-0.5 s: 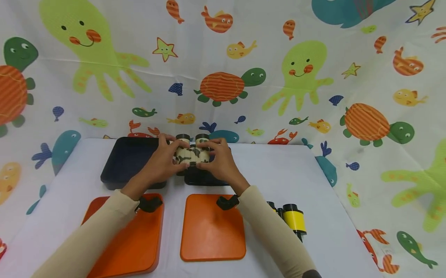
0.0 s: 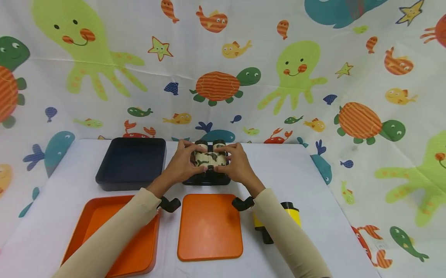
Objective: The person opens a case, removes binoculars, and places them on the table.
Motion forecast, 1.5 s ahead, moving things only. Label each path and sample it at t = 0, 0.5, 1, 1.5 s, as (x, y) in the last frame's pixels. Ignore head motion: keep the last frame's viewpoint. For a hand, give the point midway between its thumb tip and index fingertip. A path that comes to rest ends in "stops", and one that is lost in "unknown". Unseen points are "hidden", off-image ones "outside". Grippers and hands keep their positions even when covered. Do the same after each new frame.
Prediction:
camouflage binoculars: (210, 158) (229, 161) (242, 163) (254, 167)
left hand: (202, 160) (220, 162) (234, 163) (248, 166)
right hand: (210, 159) (228, 162) (242, 164) (254, 167)

